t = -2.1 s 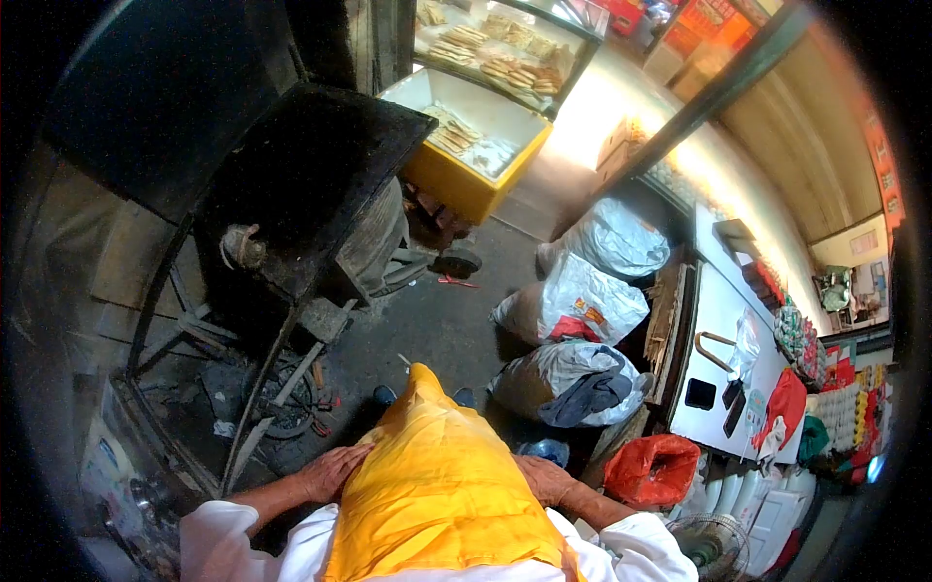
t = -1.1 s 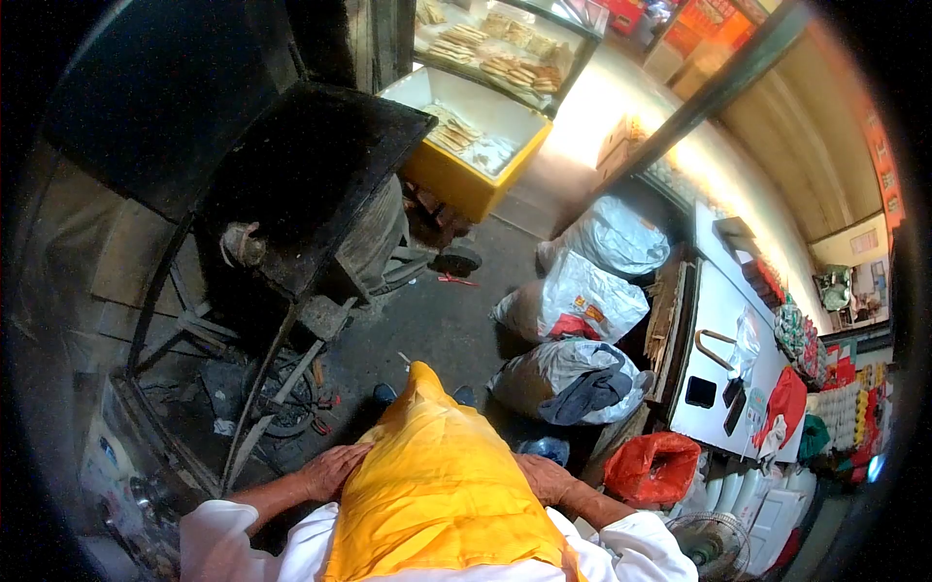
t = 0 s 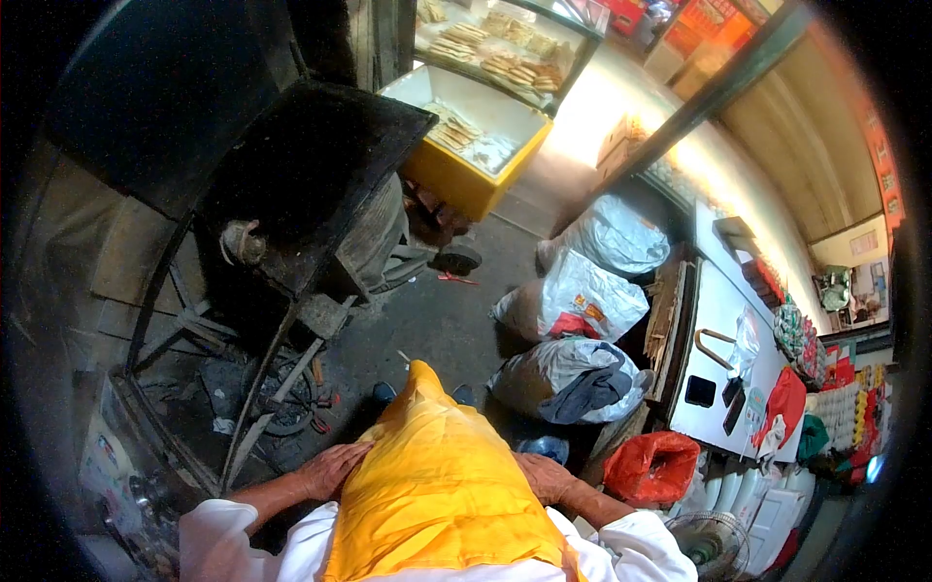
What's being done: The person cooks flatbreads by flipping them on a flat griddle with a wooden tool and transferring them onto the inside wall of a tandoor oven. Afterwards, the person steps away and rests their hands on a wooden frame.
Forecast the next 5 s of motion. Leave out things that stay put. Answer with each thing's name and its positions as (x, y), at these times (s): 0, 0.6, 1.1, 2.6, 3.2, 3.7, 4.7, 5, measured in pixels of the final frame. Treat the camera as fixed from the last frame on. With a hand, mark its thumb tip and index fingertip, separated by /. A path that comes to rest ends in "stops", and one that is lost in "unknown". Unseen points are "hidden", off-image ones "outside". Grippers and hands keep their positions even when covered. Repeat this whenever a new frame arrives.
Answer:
right hand: (512, 489)/(505, 454) (512, 490)/(504, 454) (509, 491)/(503, 456) (546, 452)/(540, 431) (540, 286)/(541, 267) (626, 165)/(645, 149) (704, 104)/(711, 110) (700, 106)/(714, 117)

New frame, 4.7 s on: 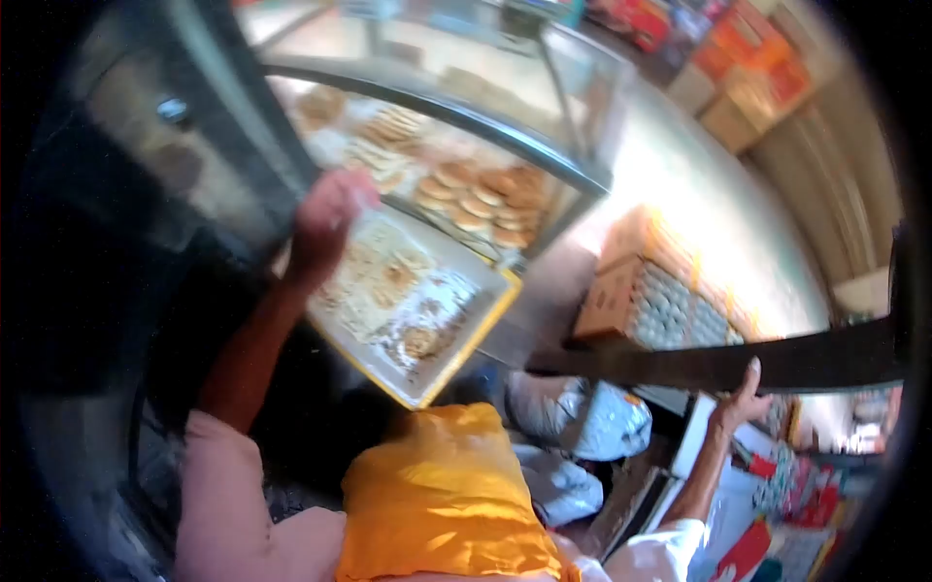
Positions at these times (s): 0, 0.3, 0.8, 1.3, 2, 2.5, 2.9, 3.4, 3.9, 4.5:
left hand: (361, 199)/(364, 184) (608, 256)/(625, 239) (575, 135)/(587, 122) (628, 168)/(637, 140) (637, 146)/(627, 123) (603, 134)/(605, 124) (603, 119)/(605, 101) (595, 123)/(603, 97) (617, 127)/(613, 122) (626, 139)/(620, 120)
right hand: (756, 362)/(764, 358) (747, 371)/(763, 371) (791, 342)/(803, 336) (786, 368)/(788, 362) (777, 385)/(787, 394) (790, 387)/(777, 352) (786, 383)/(768, 351) (795, 384)/(787, 354) (799, 379)/(794, 375) (770, 402)/(771, 393)

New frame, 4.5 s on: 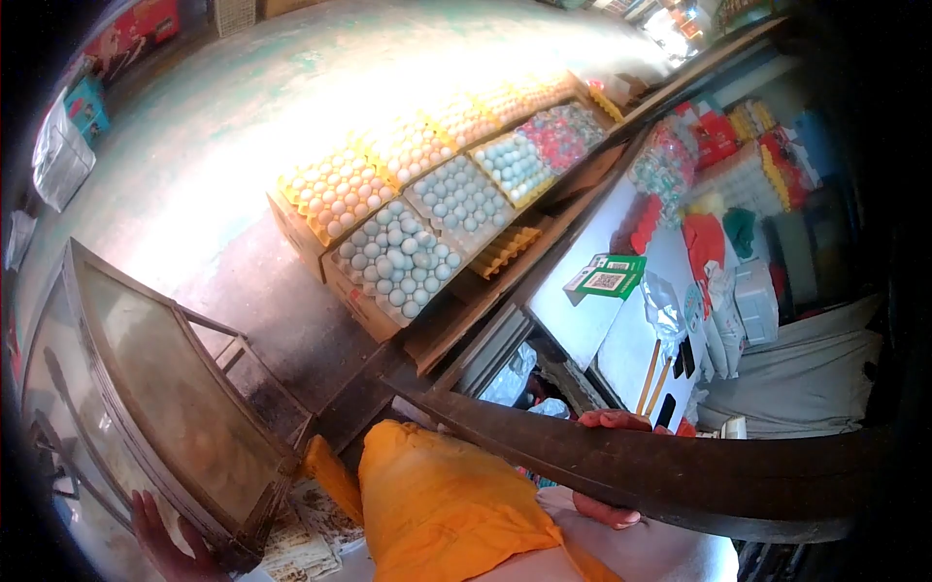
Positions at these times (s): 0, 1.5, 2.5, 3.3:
right hand: (640, 449)/(632, 405) (642, 431)/(595, 418) (636, 434)/(589, 420) (642, 438)/(601, 422)

